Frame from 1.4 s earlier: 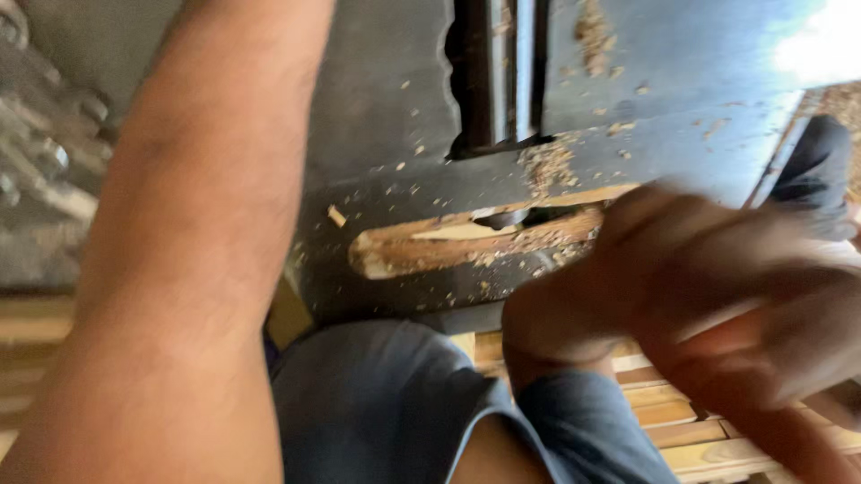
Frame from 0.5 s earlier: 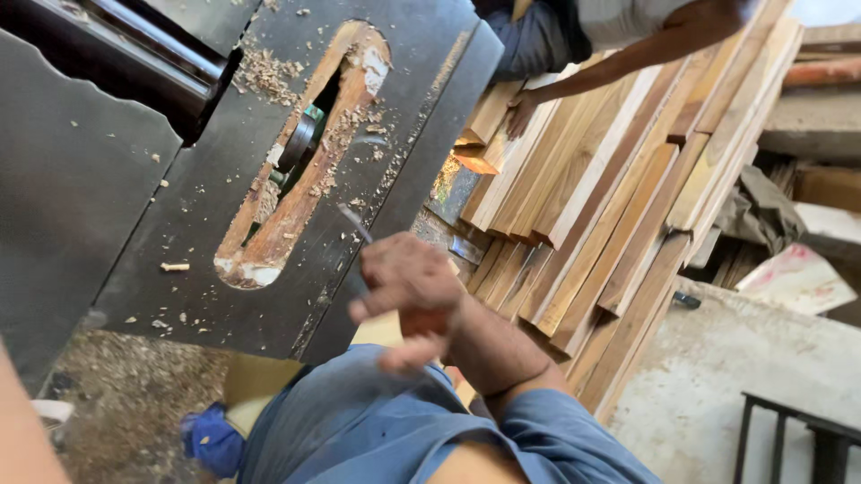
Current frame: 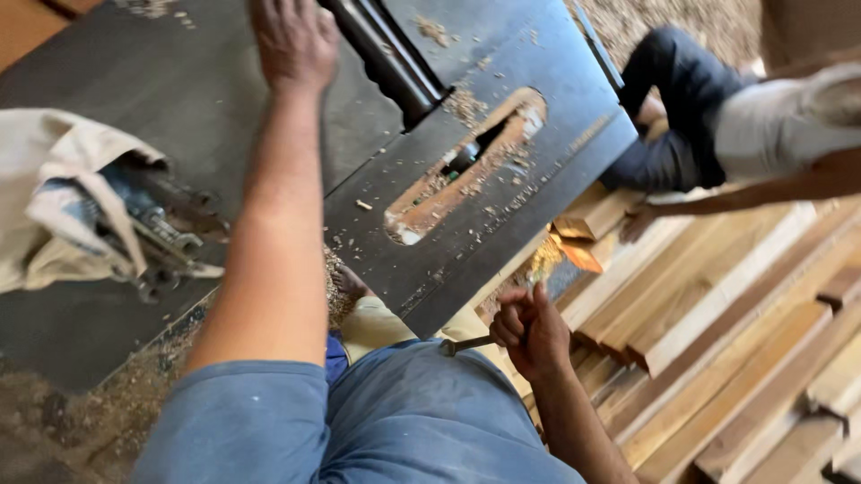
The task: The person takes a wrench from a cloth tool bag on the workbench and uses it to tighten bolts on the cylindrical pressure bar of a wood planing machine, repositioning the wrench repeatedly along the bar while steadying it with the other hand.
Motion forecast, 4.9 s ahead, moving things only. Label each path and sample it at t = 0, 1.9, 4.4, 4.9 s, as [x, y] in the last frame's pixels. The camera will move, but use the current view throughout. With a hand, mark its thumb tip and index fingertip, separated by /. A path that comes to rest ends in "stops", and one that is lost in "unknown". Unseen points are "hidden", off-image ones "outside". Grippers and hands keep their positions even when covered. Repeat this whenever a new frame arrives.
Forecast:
small steel wrench: [474, 343] outside hidden hidden
left hand: [324, 11]/outside [423, 94]/[383, 51] [418, 102]/[380, 62] [420, 103]/[382, 61]
right hand: [539, 285]/[502, 301] outside outside unknown

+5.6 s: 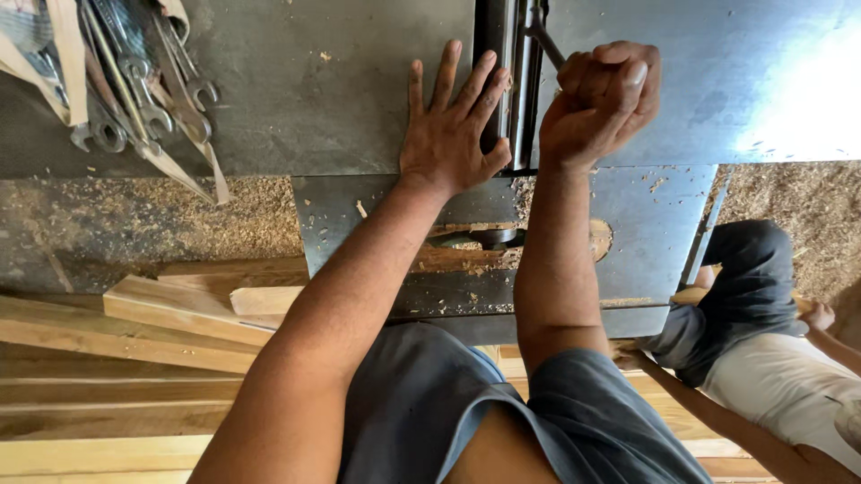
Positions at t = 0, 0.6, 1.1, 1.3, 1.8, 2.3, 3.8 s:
small steel wrench: [553, 52] [521, 55] [529, 40] [540, 29] [602, 49] [556, 33] hidden
left hand: [506, 141]/[500, 68] [502, 152]/[500, 70] [515, 140]/[517, 65] [525, 144]/[524, 68] [536, 144]/[537, 67] [530, 144]/[531, 68] [544, 134]/[548, 57]
right hand: [639, 68]/[603, 62] [531, 77]/[537, 61] [515, 65]/[541, 21] [538, 54]/[551, 11] [611, 59]/[609, 48] [561, 69]/[568, 32] [577, 62]/[584, 24]

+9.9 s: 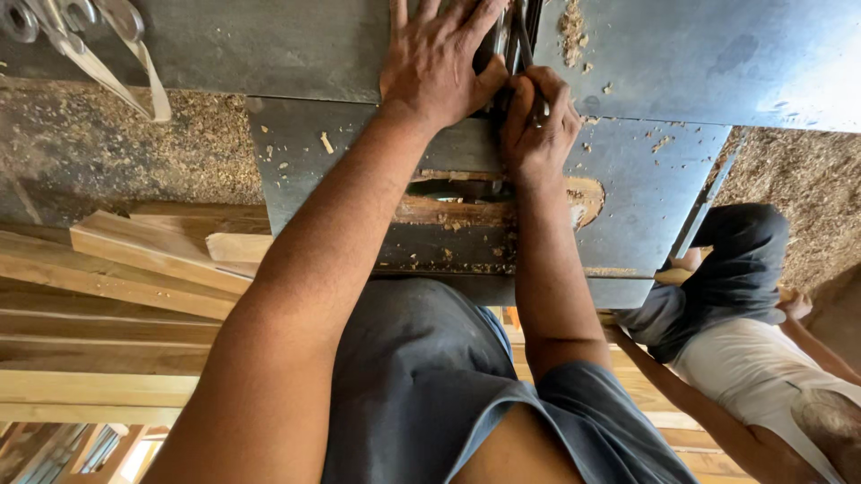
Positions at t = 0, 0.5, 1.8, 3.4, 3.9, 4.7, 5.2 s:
small steel wrench: [527, 59] hidden hidden hidden hidden [584, 131] [487, 133]
left hand: [503, 53]/outside [504, 60]/outside [506, 70]/outside [493, 74]/outside [487, 68]/outside [490, 55]/outside unknown
right hand: [529, 82]/[533, 79] outside outside outside unknown

